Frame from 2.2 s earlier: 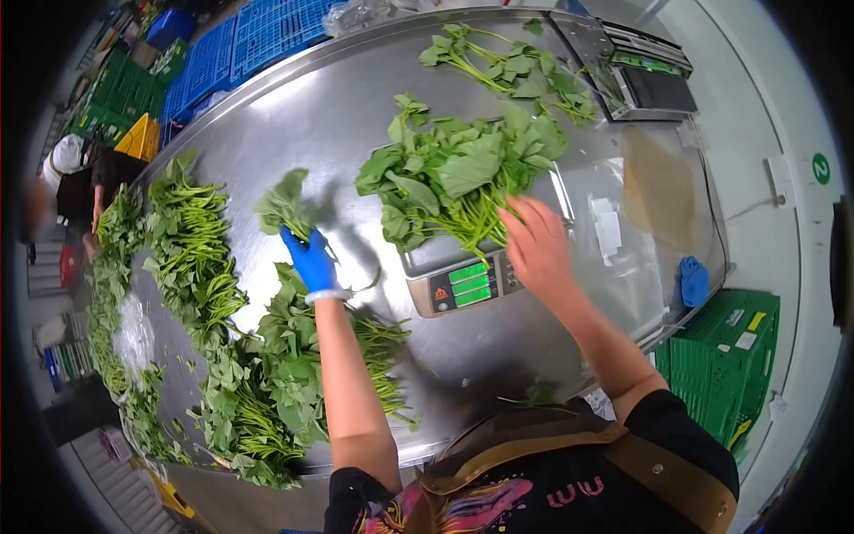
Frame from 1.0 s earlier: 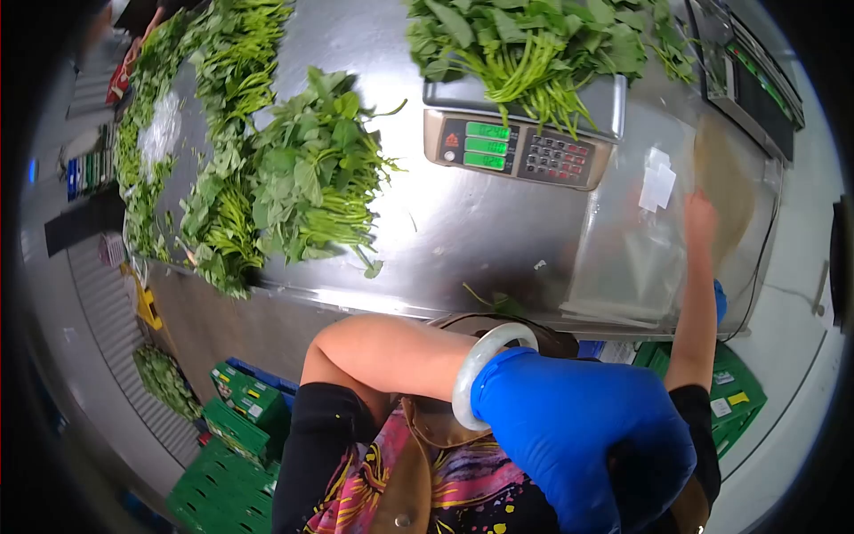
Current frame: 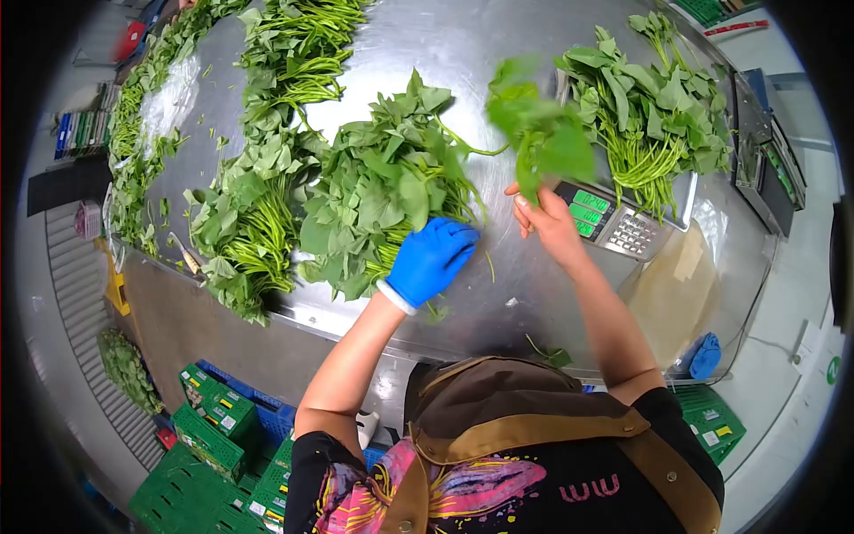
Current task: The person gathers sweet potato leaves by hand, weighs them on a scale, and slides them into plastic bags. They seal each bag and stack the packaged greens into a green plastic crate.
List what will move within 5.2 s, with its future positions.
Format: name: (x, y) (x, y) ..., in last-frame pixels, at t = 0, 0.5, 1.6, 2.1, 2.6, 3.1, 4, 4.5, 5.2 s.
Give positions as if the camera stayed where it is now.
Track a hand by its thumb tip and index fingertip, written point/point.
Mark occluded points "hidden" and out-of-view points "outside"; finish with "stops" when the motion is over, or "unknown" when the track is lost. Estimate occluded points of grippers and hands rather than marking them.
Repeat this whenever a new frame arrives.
handful of sweet potato leaves: (536, 131) (450, 144) (658, 126) hidden hidden hidden hidden hidden hidden
handful of sweet potato leaves: hidden hidden hidden (432, 116) (460, 114) (772, 135) (679, 110) (779, 173) (697, 139)
left hand: (466, 253)/(477, 234) (422, 231)/(433, 206) (449, 250)/(466, 231) (449, 215)/(451, 188) (446, 217)/(451, 190) (446, 216)/(452, 191) (551, 265)/(577, 250) (655, 195)/(679, 166) (643, 233)/(638, 202)
right hand: (523, 197)/(516, 198) (464, 203)/(470, 194) (616, 199)/(630, 177) (463, 162)/(470, 153) (491, 159)/(501, 150) (749, 189)/(743, 180) (697, 174)/(696, 179) (760, 227)/(745, 225) (691, 203)/(694, 212)

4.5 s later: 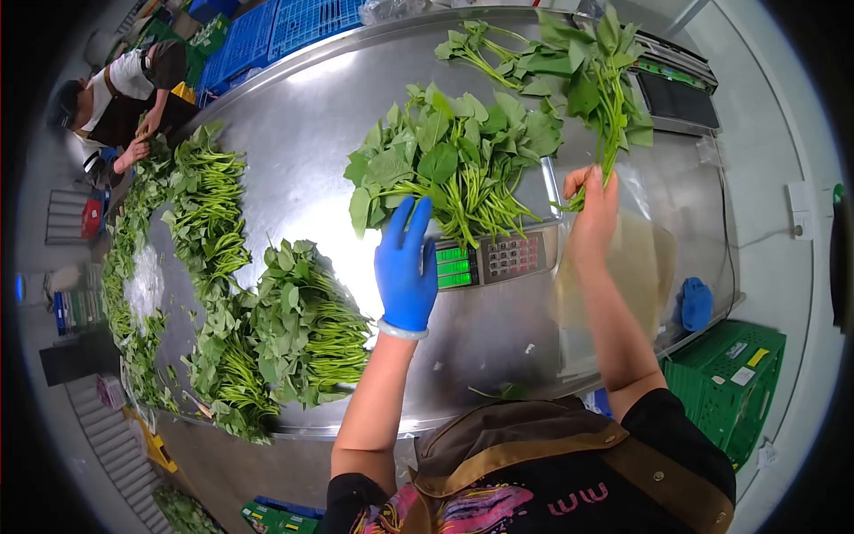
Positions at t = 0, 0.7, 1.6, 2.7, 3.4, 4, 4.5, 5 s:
handful of sweet potato leaves: (600, 87) (519, 126) (529, 130) (529, 130) (529, 130) (529, 130) (528, 125) (562, 69)
single leafy stem: hidden (380, 303) (366, 265) hidden hidden hidden hidden hidden
thick leafy stem: hidden hidden (393, 235) (457, 144) hidden hidden hidden hidden
left hand: (433, 239)/(429, 203) (368, 304)/(354, 283) (376, 270)/(375, 256) (428, 243)/(421, 222) (417, 210)/(431, 218) (436, 188)/(437, 207) (449, 212)/(447, 215) (443, 275)/(448, 274)
right hand: (598, 169)/(584, 180) (532, 197)/(544, 201) (405, 258)/(403, 251) (459, 168)/(481, 156) (445, 173)/(476, 174) (456, 172)/(467, 179) (544, 160)/(559, 166) (572, 131)/(601, 147)

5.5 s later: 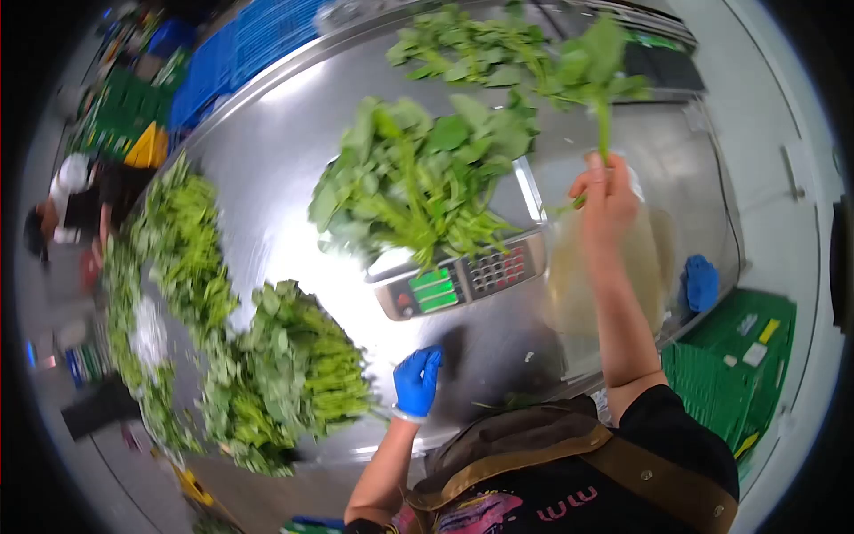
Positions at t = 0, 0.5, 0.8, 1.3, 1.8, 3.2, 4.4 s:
small bunch of leafy stems: hidden hidden (297, 313) (300, 279) (303, 257) (303, 257) (283, 272)
left hand: (435, 353)/(439, 348) (356, 375)/(346, 362) (331, 366)/(315, 351) (335, 376)/(320, 363) (336, 377)/(321, 365) (293, 368)/(284, 353) (293, 369)/(284, 354)
right hand: (591, 161)/(587, 159) (365, 326)/(354, 317) (323, 339)/(326, 326) (320, 307)/(319, 307) (320, 308)/(313, 287) (333, 342)/(331, 332) (308, 286)/(309, 275)

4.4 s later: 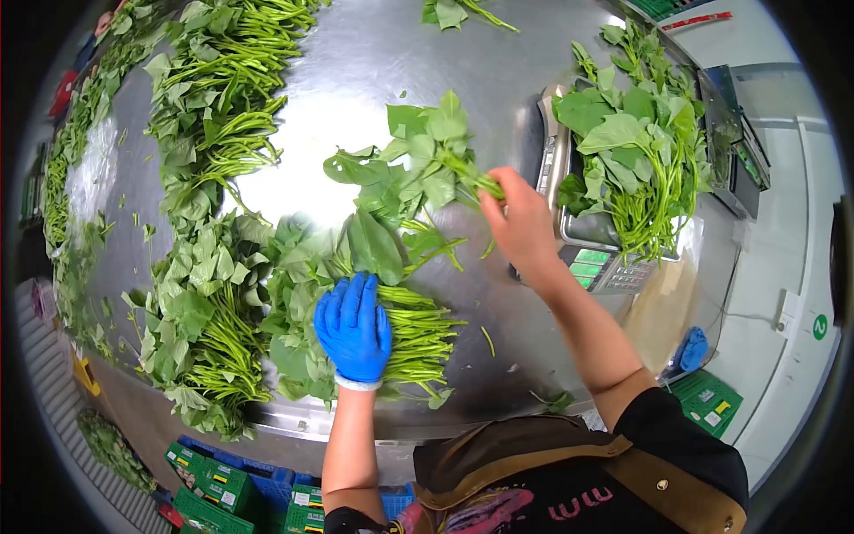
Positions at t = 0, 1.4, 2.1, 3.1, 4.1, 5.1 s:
small bunch of leafy stems: (438, 154) hidden (501, 3) stops
bunch of long leafy stems: hidden (464, 185) (344, 209) (415, 184) (463, 173) (427, 199)
left hand: (377, 308)/(372, 280) (397, 223)/(392, 201) (391, 249)/(384, 215) (427, 328)/(409, 295) (412, 247)/(403, 222) (432, 363)/(410, 311)
right hand: (482, 196)/(492, 182) (545, 259)/(531, 215) (443, 243)/(439, 216) (458, 249)/(452, 224) (501, 208)/(494, 219) (484, 244)/(488, 226)

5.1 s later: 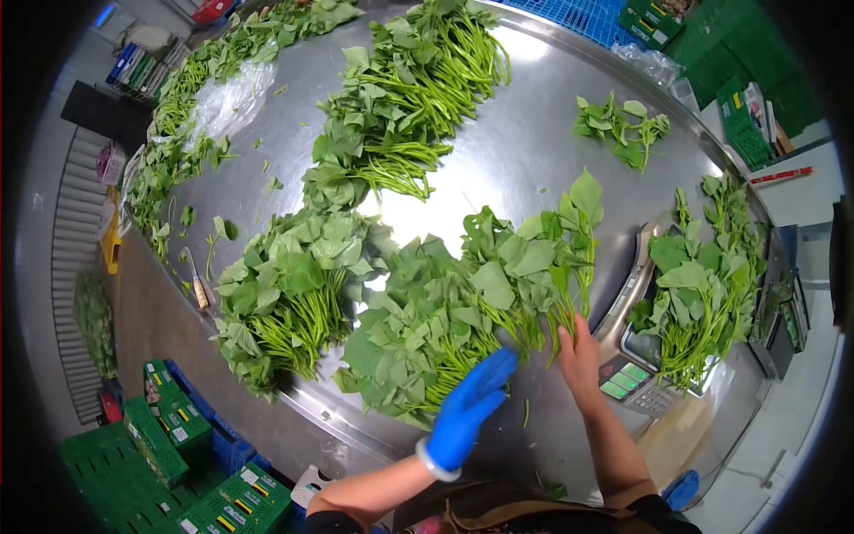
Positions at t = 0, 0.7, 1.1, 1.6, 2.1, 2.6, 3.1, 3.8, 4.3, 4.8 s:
bunch of long leafy stems: (534, 280) (526, 289) (526, 289) (526, 289) (526, 289) (526, 289) (525, 286) (559, 374) (802, 345) (735, 335)
left hand: (501, 399)/(500, 355) (339, 405)/(329, 400) (342, 407)/(331, 398) (345, 405)/(338, 398) (345, 410)/(342, 403) (345, 410)/(343, 405) (344, 414)/(344, 409) (361, 435)/(350, 422) (538, 459)/(553, 447) (562, 435)/(574, 424)
right hand: (561, 331)/(569, 319) (540, 349)/(556, 333) (532, 352)/(549, 337) (530, 352)/(549, 338) (535, 352)/(551, 341) (548, 345)/(554, 340) (517, 342)/(534, 327) (589, 402)/(603, 388) (763, 399)/(769, 388) (708, 403)/(728, 390)

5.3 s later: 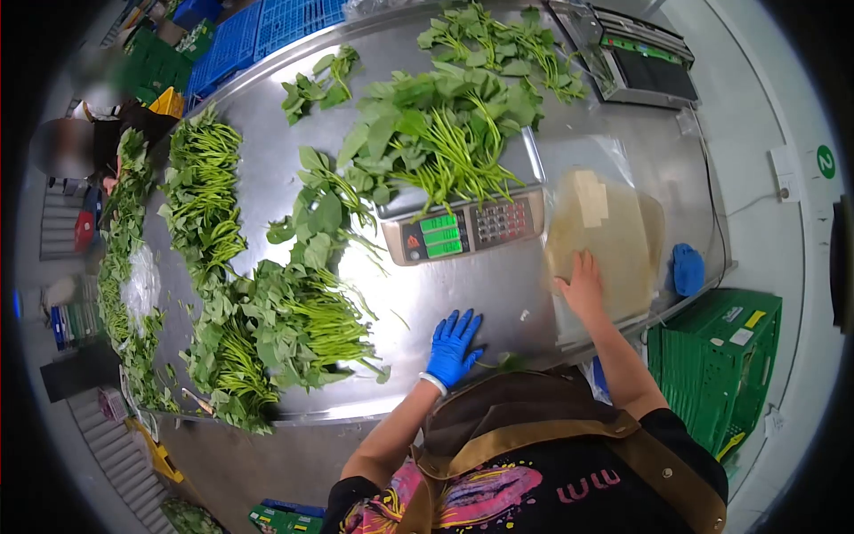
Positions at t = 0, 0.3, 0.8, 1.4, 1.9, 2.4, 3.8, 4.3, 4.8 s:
large bunch of sweet potato leaves: (440, 136) (440, 136) (440, 136) (440, 136) (440, 136) (433, 134) (604, 238) (604, 238) (607, 281)
tan plastic wrapping sheet: (604, 244) (604, 244) (604, 244) (604, 244) (604, 244) (604, 244) (602, 258) (602, 261) (594, 282)
few leafy stems: (320, 218) (320, 218) (322, 216) (322, 206) (299, 240) (395, 155) hidden hidden hidden
left hand: (476, 347)/(473, 314) (351, 270)/(361, 259) (341, 234)/(350, 235) (342, 215)/(347, 221) (342, 274)/(338, 264) (378, 197)/(373, 189) (575, 239)/(564, 229) (568, 251)/(564, 245) (587, 288)/(584, 275)
right hand: (560, 283)/(579, 253) (583, 250)/(595, 227) (493, 189)/(492, 175) (432, 301)/(430, 293) (354, 276)/(349, 266) (484, 188)/(491, 168) (662, 270)/(667, 261) (671, 267)/(671, 262) (600, 320)/(603, 316)

